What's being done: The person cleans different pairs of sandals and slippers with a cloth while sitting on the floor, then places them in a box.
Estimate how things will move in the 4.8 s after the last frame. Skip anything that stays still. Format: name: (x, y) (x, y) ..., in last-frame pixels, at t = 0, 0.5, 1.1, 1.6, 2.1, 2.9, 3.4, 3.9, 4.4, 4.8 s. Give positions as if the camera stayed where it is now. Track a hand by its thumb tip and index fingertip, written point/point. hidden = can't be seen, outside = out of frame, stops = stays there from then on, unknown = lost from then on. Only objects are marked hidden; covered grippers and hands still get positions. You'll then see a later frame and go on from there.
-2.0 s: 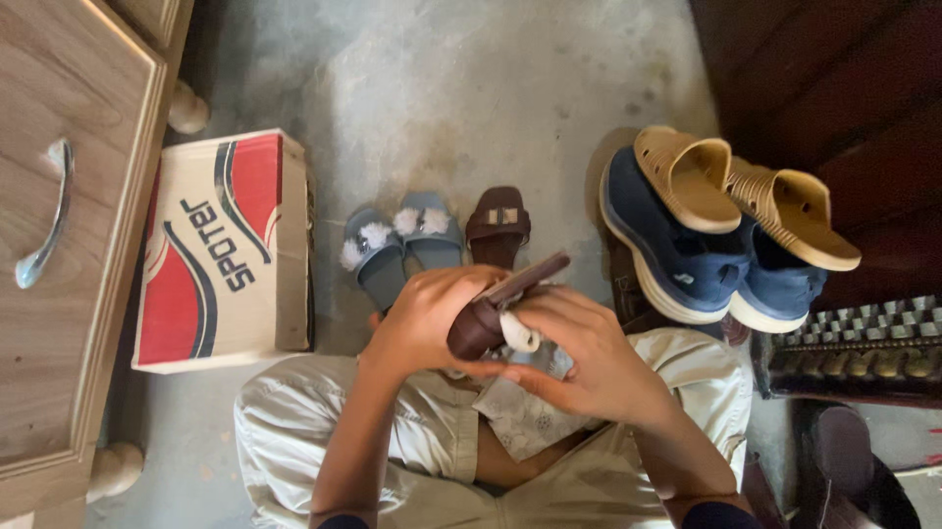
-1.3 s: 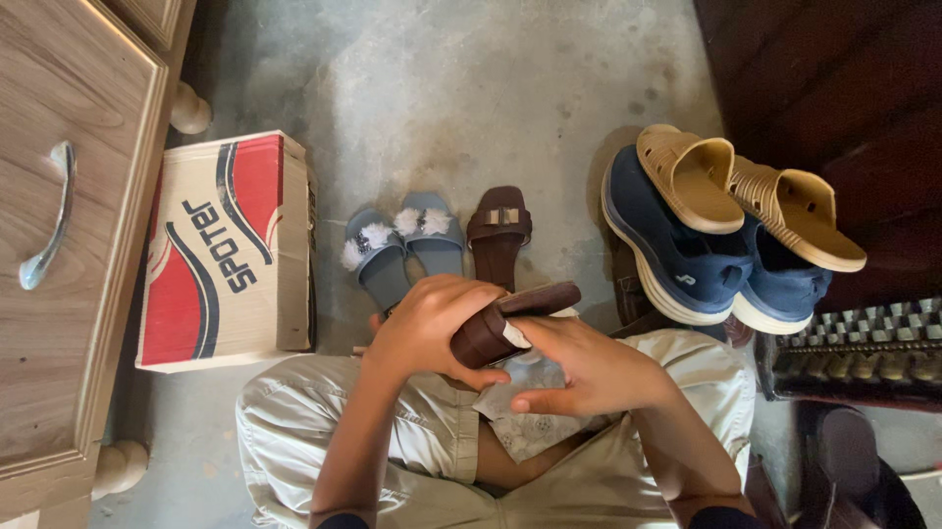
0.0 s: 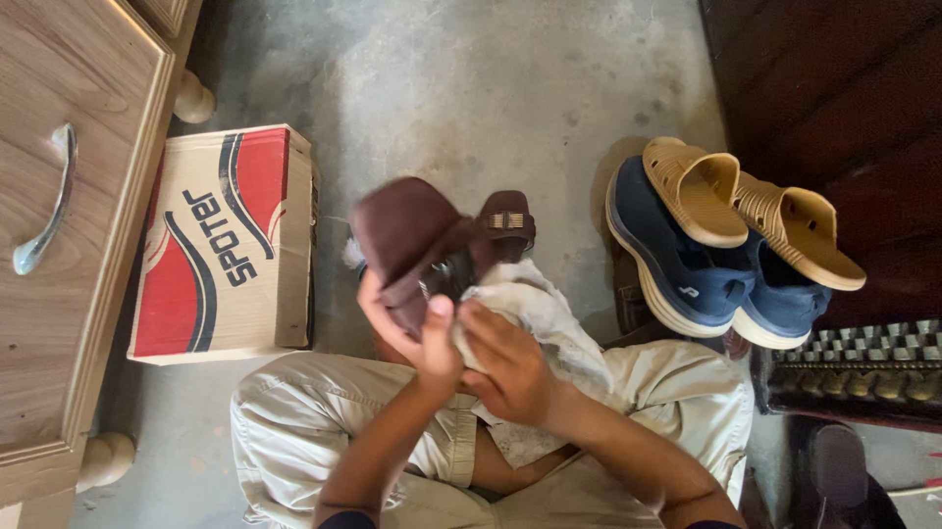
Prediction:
brown sandal with metal buckle: (422, 264) (453, 265) (508, 297) (444, 272) (423, 262) (445, 302) (495, 309) (549, 353) (515, 334) (541, 303)
white patterned cloth: (542, 345) (547, 346) (572, 354) (548, 349) (538, 340) (527, 349) (536, 375) (548, 392) stops
left hand: (447, 307)/(387, 261) (455, 313)/(411, 254) (513, 371)/(497, 282) (454, 327)/(431, 253) (421, 319)/(431, 264) (380, 251)/(438, 235) (381, 274)/(427, 256) (569, 348)/(524, 313) (527, 408)/(519, 272) (541, 361)/(542, 255)
right hand: (466, 369)/(469, 319) (468, 429)/(469, 323) (507, 463)/(492, 345) (469, 395)/(484, 291) (468, 469)/(452, 352) (457, 434)/(443, 393) (526, 387)/(566, 365) (542, 385)/(597, 391) (548, 351)/(538, 331) (558, 337)/(574, 325)

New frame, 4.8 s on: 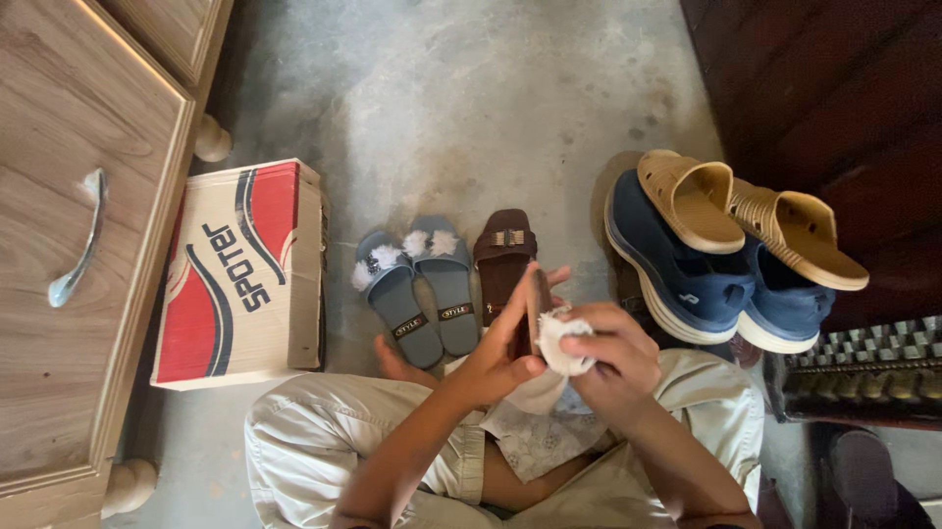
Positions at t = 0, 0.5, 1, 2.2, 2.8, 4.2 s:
brown sandal with metal buckle: (536, 312) (566, 322) (517, 312) (479, 341) (522, 392) (483, 296)
left hand: (536, 367)/(536, 267) (558, 367)/(558, 290) (528, 357)/(524, 278) (480, 391)/(465, 325) (538, 470)/(524, 395) (477, 270)/(461, 236)
right hand: (554, 345)/(567, 332) (602, 296)/(596, 271) (529, 359)/(536, 349) (494, 349)/(502, 330) (534, 354)/(557, 354) (519, 326)/(516, 314)

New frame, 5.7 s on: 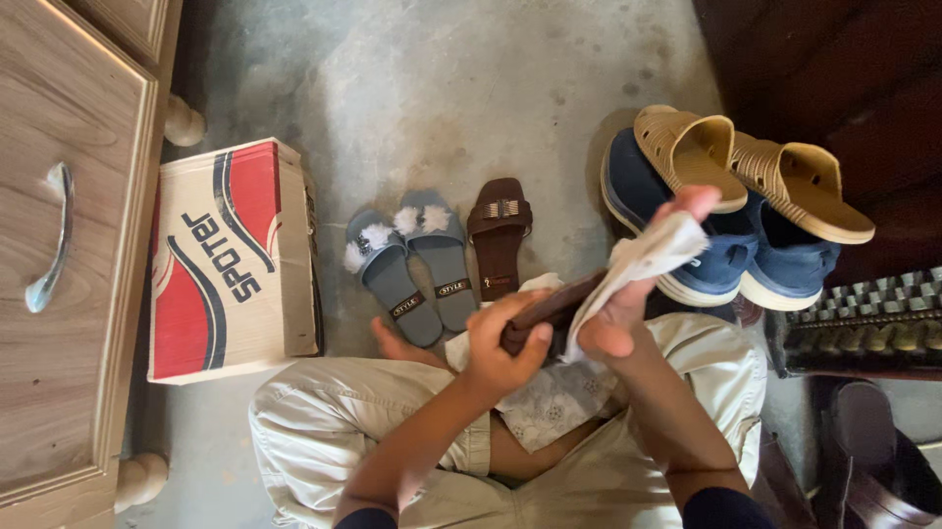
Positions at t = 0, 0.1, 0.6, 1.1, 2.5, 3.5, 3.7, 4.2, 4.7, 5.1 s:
brown sandal with metal buckle: (556, 307) (558, 316) (447, 296) (394, 254) (565, 226) (552, 159) (548, 162) (482, 156) (282, 207) (267, 215)
brown sandal with metal buckle: (497, 240) (497, 240) (497, 240) (497, 240) (497, 240) (483, 174) (477, 181) (322, 144) outside outside
white patterned cloth: (574, 360) (573, 361) (547, 355) (722, 197) (782, 218) (782, 218) (782, 218) (782, 218) (782, 218) hidden
left hand: (546, 328)/(537, 297) (543, 330)/(535, 299) (382, 284)/(394, 247) (338, 245)/(338, 246) (452, 236)/(436, 232) (492, 240)/(490, 225) (485, 233)/(480, 224) (421, 233)/(343, 192) (201, 251)/(87, 264) (177, 239)/(131, 232)
right hand: (600, 342)/(656, 225) (606, 349)/(693, 240) (502, 388)/(497, 352) (848, 216)/(891, 186) (508, 245)/(544, 223) (530, 197)/(535, 195) (520, 200)/(528, 200) (451, 195)/(458, 195) (243, 232)/(266, 233) (221, 220)/(246, 218)

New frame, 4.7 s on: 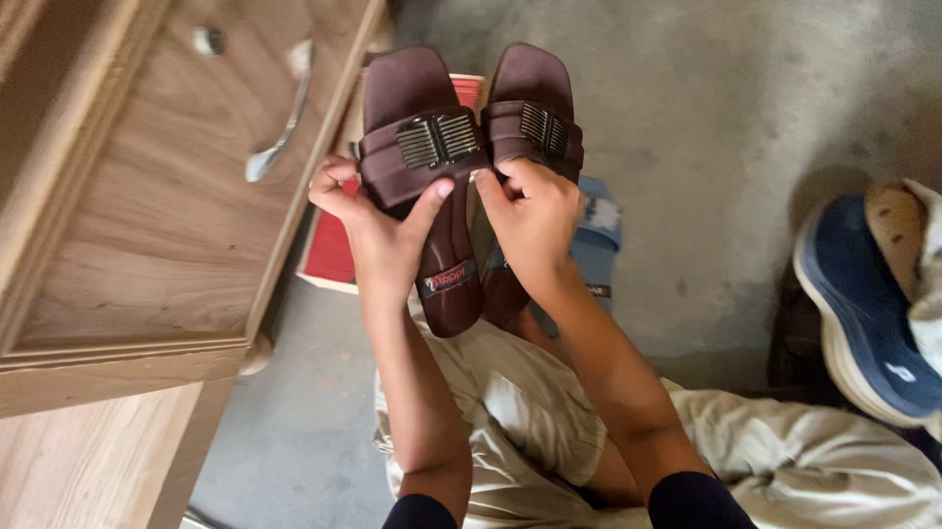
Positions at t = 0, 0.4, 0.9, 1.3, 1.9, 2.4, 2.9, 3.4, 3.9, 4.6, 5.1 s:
brown sandal with metal buckle: (530, 159) (480, 156) (480, 164) (447, 134) (438, 150) (447, 161) (472, 170) (451, 180) (439, 181) (435, 188) (433, 189)
brown sandal with metal buckle: (424, 188) (400, 175) (409, 184) (415, 186) (387, 184) (394, 190) (393, 189) (385, 178) (373, 174) (366, 176) (365, 182)
left hand: (449, 179)/(347, 156) (392, 151)/(355, 130) (407, 160)/(369, 131) (385, 169)/(370, 143) (366, 155)/(339, 138) (365, 158)/(355, 143) (369, 165)/(350, 145) (367, 148)/(354, 134) (429, 165)/(370, 123) (419, 163)/(383, 121) (471, 148)/(443, 120)
right hand: (482, 172)/(501, 180) (430, 144)/(450, 150) (464, 170)/(481, 155) (434, 174)/(437, 125) (418, 140)/(456, 93) (474, 111)/(472, 119) (498, 151)/(503, 143) (452, 179)/(484, 156) (438, 216)/(469, 176) (442, 222)/(467, 180) (539, 240)/(579, 217)

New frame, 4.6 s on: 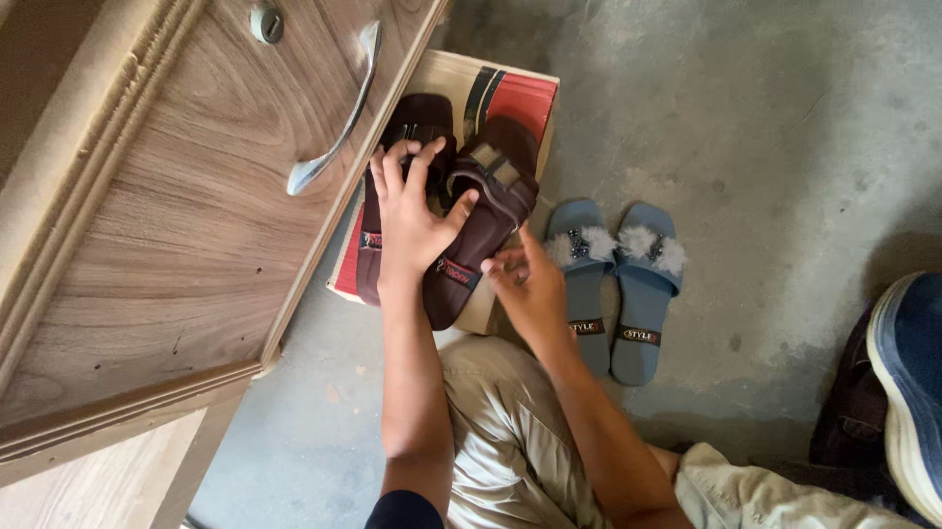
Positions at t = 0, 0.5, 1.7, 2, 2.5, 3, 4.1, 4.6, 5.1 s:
brown sandal with metal buckle: (402, 194) (420, 207) (420, 207) (420, 207) (420, 207) (420, 207) (420, 207) (420, 207) hidden
blue slipper with white fur: (581, 287) (581, 287) (718, 332) (727, 354) (687, 338) (639, 316) (608, 283) (525, 317) (409, 248)
blue slipper with white fur: (643, 292) (649, 291) (805, 344) (769, 360) (800, 383) (781, 367) (716, 372) (692, 365) (520, 263)
left hand: (473, 198)/(441, 144) (551, 206)/(524, 167) (733, 347)/(714, 266) (744, 376)/(741, 296) (671, 384)/(665, 393) (655, 397)/(664, 357) (644, 343)/(631, 316) (595, 361)/(574, 345) (479, 220)/(448, 235)
right hand: (485, 266)/(520, 219) (586, 298)/(638, 282) (718, 347)/(748, 334) (692, 358)/(705, 362) (719, 377)/(727, 376) (698, 381)/(709, 377) (728, 489)/(741, 482) (645, 404)/(688, 347) (526, 271)/(593, 205)

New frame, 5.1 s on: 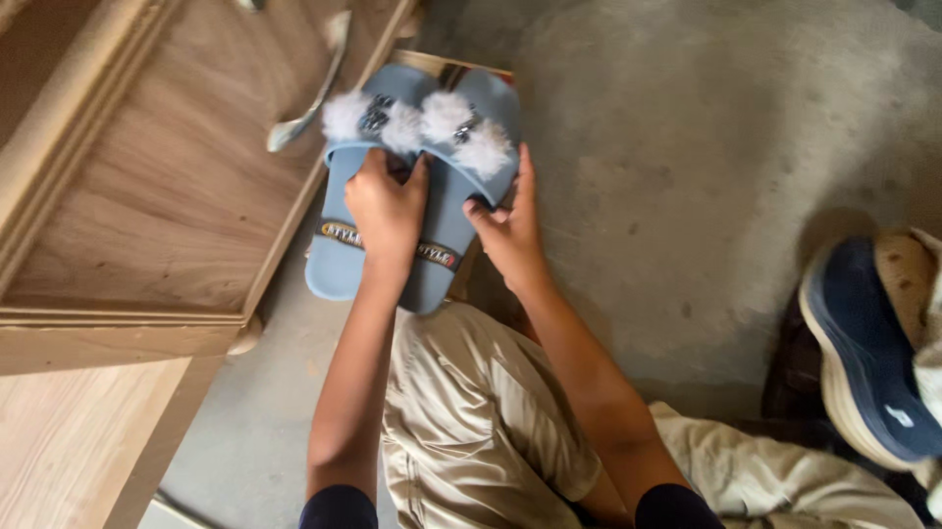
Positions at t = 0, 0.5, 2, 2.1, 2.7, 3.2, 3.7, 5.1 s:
blue slipper with white fur: (365, 179) (355, 180) (364, 162) (366, 162) (357, 143) (372, 160) stops
blue slipper with white fur: (459, 188) (439, 176) (442, 167) (442, 166) (439, 156) (440, 171) stops
white patterned cloth: hidden hidden hidden hidden hidden hidden (896, 319) (846, 461)
tan perforated clog: (913, 269) (913, 269) (913, 269) (913, 269) (913, 269) (913, 269) (913, 269) outside
left hand: (424, 154)/(399, 169) (408, 148)/(384, 165) (413, 145)/(398, 148) (413, 143)/(396, 153) (409, 152)/(383, 138) (541, 258)/(536, 237) (610, 380)/(623, 350) (697, 397)/(724, 375)
right hand: (469, 203)/(523, 144) (451, 189)/(494, 130) (445, 187)/(485, 138) (444, 189)/(486, 139) (451, 175)/(486, 132) (561, 314)/(556, 288) (833, 278)/(860, 280) outside

